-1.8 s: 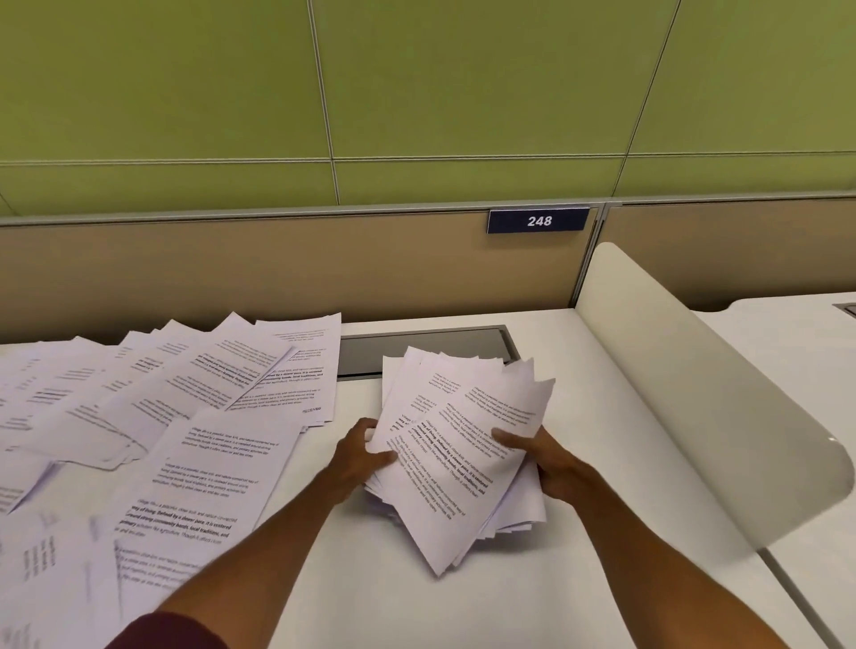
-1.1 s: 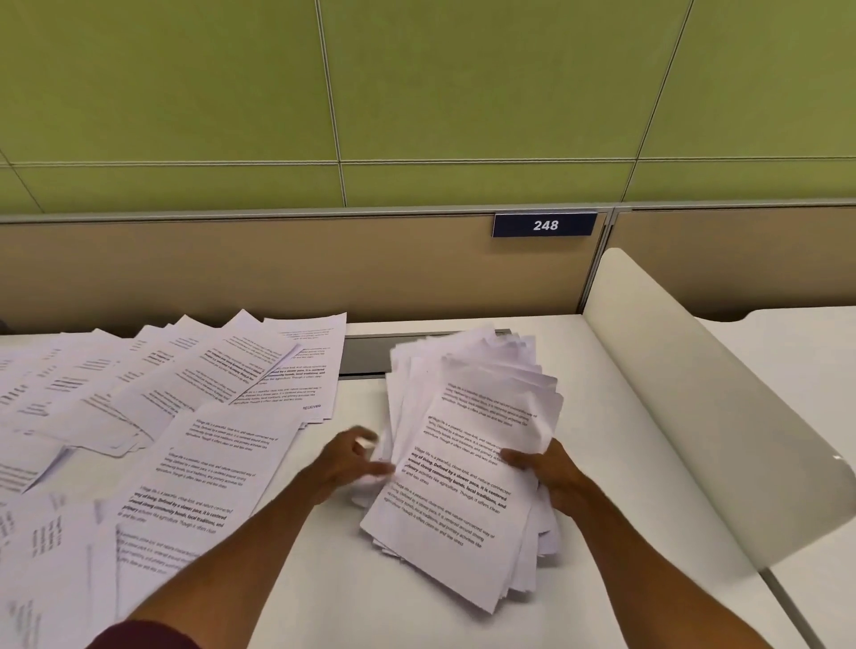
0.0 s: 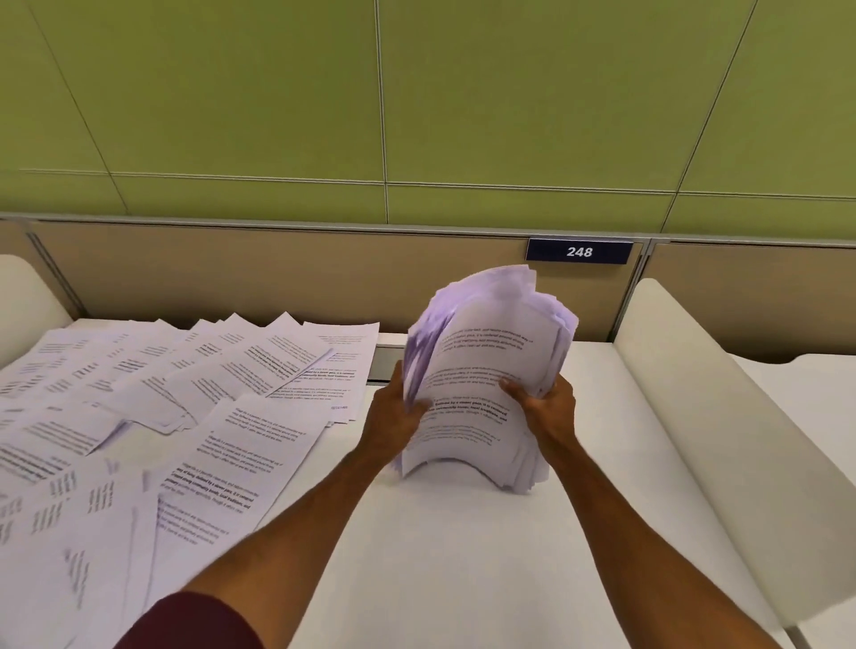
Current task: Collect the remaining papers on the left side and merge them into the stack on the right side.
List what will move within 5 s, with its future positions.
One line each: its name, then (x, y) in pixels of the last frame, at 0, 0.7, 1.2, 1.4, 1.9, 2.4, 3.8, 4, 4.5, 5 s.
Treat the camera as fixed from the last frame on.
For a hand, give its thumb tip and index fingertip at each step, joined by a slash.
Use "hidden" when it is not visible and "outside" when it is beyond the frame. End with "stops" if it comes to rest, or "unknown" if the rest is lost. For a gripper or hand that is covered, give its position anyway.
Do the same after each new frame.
thick stack of printed papers: (479, 381) (357, 472) (340, 492) (341, 499) (352, 502) (379, 502) (397, 479) (402, 472) stops
few printed sheets: (234, 471) (234, 471) (232, 489) (241, 498) (230, 382) (304, 466) hidden hidden hidden hidden
fanned bunch of printed sheets: (247, 365) (247, 365) (247, 365) (247, 365) (247, 365) (247, 365) (286, 373) (291, 377) (313, 386) (325, 383)
left hand: (444, 403)/(412, 358) (293, 446)/(287, 446) (205, 467)/(172, 436) (218, 473)/(204, 448) (191, 367)/(194, 353) (264, 433)/(279, 415) (256, 387)/(218, 373) (259, 401)/(211, 383) (245, 401)/(193, 378) (267, 387)/(215, 371)
right hand: (501, 379)/(521, 367) (381, 475)/(399, 447) (366, 491)/(387, 458) (365, 499)/(390, 467) (374, 504)/(401, 472) (429, 435)/(385, 462) (430, 474)/(437, 455) (430, 469)/(443, 451) stops

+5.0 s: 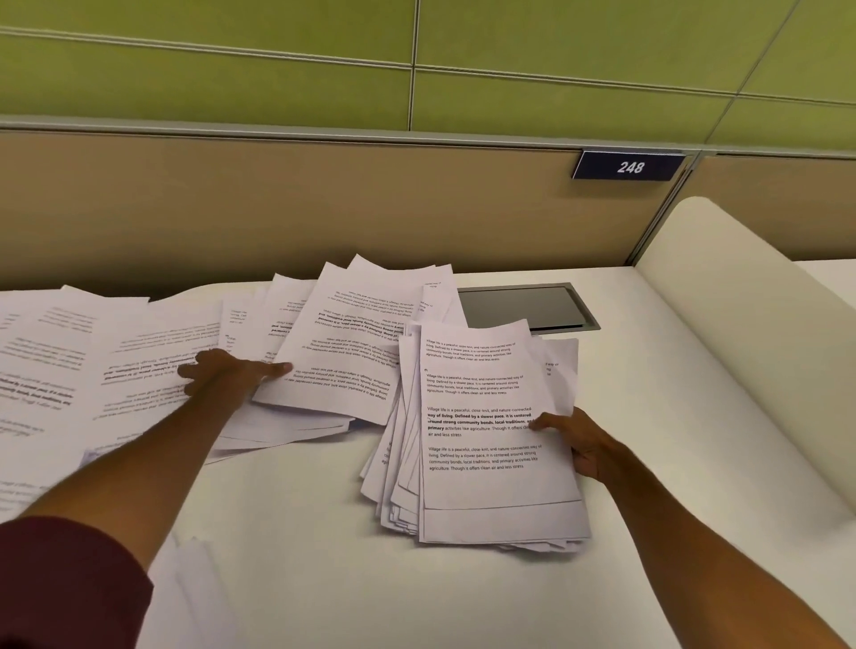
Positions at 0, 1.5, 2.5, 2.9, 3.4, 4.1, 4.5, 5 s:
thick stack of printed papers: (484, 435) (479, 460) (508, 364) (481, 328) (502, 322) (492, 359) (495, 368) (487, 359)
fanned bunch of printed sheets: (341, 345) (486, 426) hidden hidden hidden hidden hidden hidden
left hand: (289, 367)/(202, 355) (407, 442)/(390, 395) (454, 378)/(417, 354) (432, 345)/(409, 303) (469, 325)/(425, 294) (467, 352)/(448, 307) (464, 344)/(447, 324) (453, 351)/(433, 326)
right hand: (527, 431)/(526, 406) (602, 380)/(539, 398) (550, 373)/(546, 341) (526, 330)/(543, 299) (568, 289)/(582, 268) (568, 252)/(628, 160) (548, 243)/(556, 188) (616, 302)/(652, 233)

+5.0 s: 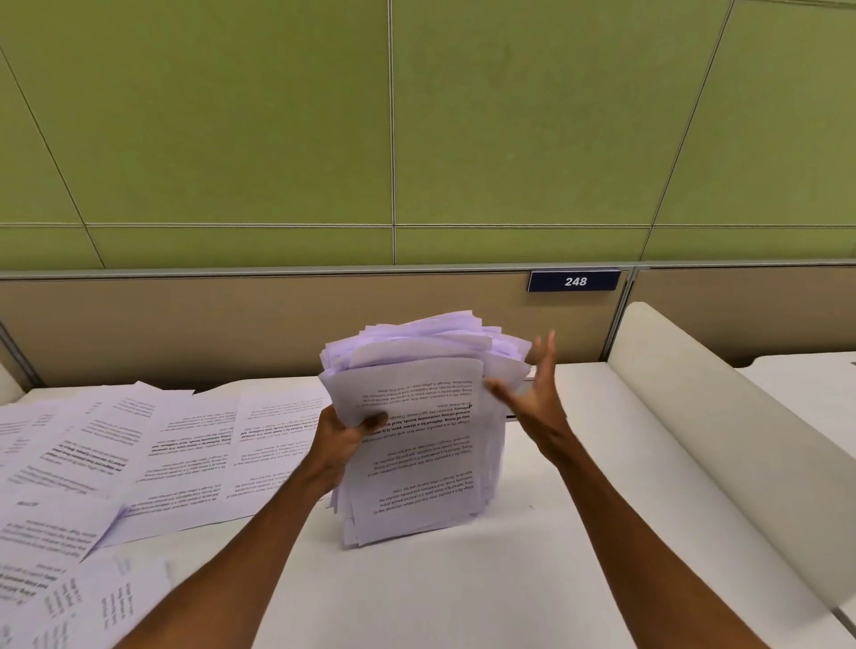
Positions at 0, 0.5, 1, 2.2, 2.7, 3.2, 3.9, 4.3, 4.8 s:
thick stack of printed papers: (421, 428) (436, 441) (446, 418) (420, 437) (333, 522) (313, 526) (308, 525) (317, 531) (328, 528)
small bunch of printed sheets: (359, 388) (359, 388) (359, 388) (359, 388) (359, 388) (325, 399) (322, 405) (319, 401) (390, 352)
left hand: (390, 420)/(383, 403) (418, 410)/(396, 382) (420, 382)/(400, 365) (390, 428)/(378, 408) (262, 512)/(267, 486) (212, 477)/(243, 505) (226, 481)/(236, 517) (227, 482)/(250, 510) (243, 473)/(268, 488)
right hand: (485, 378)/(540, 331) (489, 378)/(518, 345) (483, 410)/(500, 386) (461, 419)/(468, 399) (399, 452)/(414, 445) (387, 466)/(436, 450) (392, 459)/(419, 452) (394, 458)/(415, 448) (471, 410)/(478, 398)

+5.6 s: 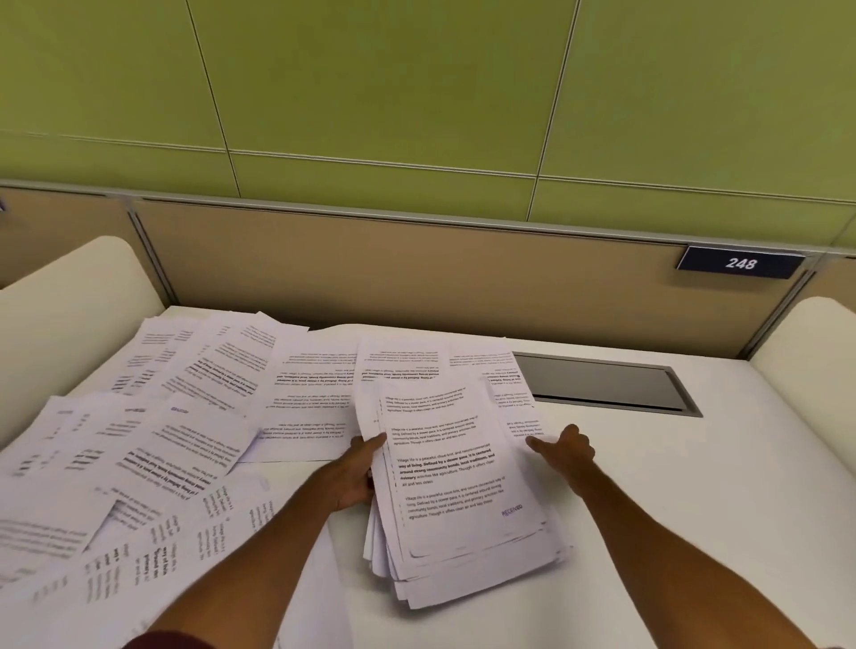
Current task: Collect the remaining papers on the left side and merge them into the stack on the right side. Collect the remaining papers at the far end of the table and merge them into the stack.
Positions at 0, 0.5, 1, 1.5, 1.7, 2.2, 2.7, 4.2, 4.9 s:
thick stack of printed papers: (455, 488) (456, 488) (460, 481) (466, 480) (472, 481) (462, 504) (444, 524) (451, 571) (455, 568)
single printed sheet: (498, 381) (493, 368) (541, 354) (470, 449) (468, 446) hidden hidden hidden hidden
loose bunch of printed sheets: (154, 569) (154, 569) (154, 569) (154, 569) (154, 569) (154, 569) outside outside outside
left hand: (390, 434)/(388, 439) (388, 470)/(387, 455) (396, 438)/(398, 452) (431, 488)/(405, 455) (424, 495)/(403, 451) (419, 522)/(395, 477) (240, 622)/(221, 553) (208, 577)/(184, 501) (158, 596)/(181, 541)
right hand: (528, 439)/(564, 438) (517, 423)/(522, 423) (574, 413)/(577, 401) (504, 518)/(515, 486) (514, 493)/(542, 471) (512, 510)/(497, 474) (488, 529)/(482, 496) (520, 503)/(501, 542) (542, 500)/(517, 538)

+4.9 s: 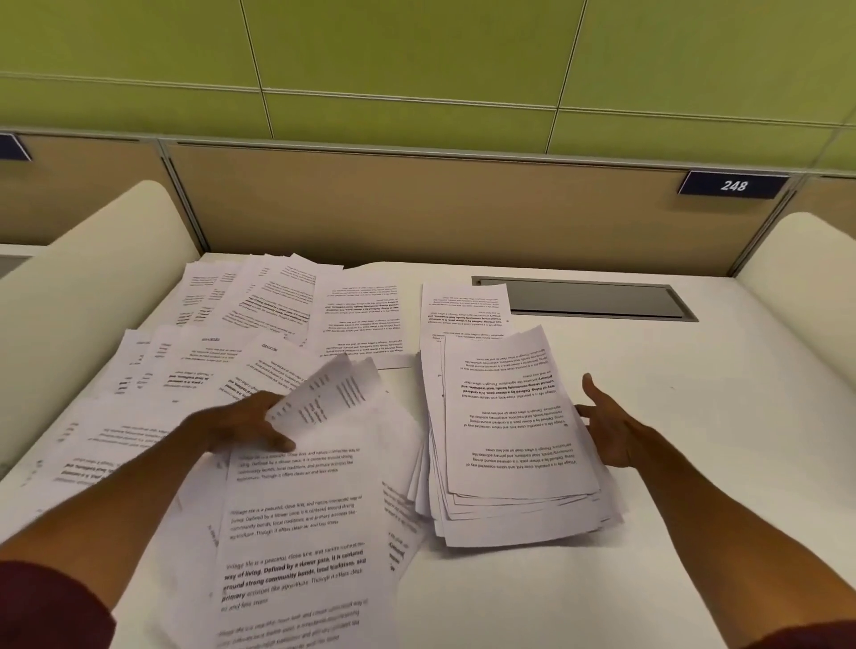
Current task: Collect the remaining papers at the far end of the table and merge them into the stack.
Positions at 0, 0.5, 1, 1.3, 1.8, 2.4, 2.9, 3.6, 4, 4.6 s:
thick stack of printed papers: (511, 439) (529, 442) (488, 459) (490, 452) (515, 452) (498, 463) (491, 384) (482, 324) (473, 316) (467, 355)
loose bunch of printed sheets: (301, 522) (358, 411) (490, 465) hidden hidden hidden hidden hidden hidden hidden
left hand: (293, 454)/(293, 423) (298, 341)/(296, 318) (420, 433)/(411, 402) (412, 391)/(408, 400) (477, 432)/(441, 404) (446, 446)/(410, 421) (453, 383)/(437, 361) (451, 290)/(421, 280) (446, 309)/(408, 282) (435, 353)/(417, 328)
right hand: (584, 376)/(559, 414) (585, 375)/(557, 413) (577, 384)/(546, 414) (548, 429)/(537, 422) (550, 424)/(541, 423) (526, 445)/(520, 431) (535, 380)/(529, 365) (575, 266)/(558, 267) (536, 259)/(533, 250) (548, 271)/(494, 308)

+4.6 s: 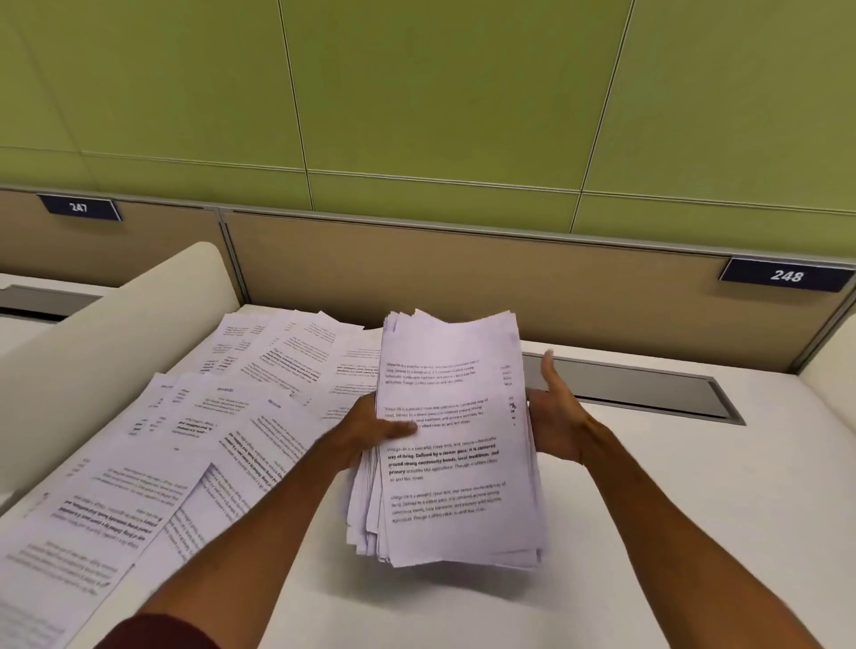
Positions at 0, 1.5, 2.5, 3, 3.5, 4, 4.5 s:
thick stack of printed papers: (452, 442) (394, 531) (385, 530) (381, 533) (385, 534) (413, 561) (418, 566)
overlapping bunch of printed sheets: (147, 475) (124, 500) (208, 481) (224, 477) (222, 422) (274, 490) (309, 554)
left hand: (418, 436)/(407, 405) (210, 481)/(197, 462) (195, 491)/(144, 477) (209, 469)/(192, 458) (189, 444)/(194, 421) (260, 492)/(276, 463) (300, 498)/(298, 462)
right hand: (544, 362)/(485, 394) (426, 428)/(424, 454) (453, 440)/(428, 466) (452, 442)/(426, 465) (456, 444)/(428, 467) (481, 432)/(449, 462) (451, 467)/(447, 477)

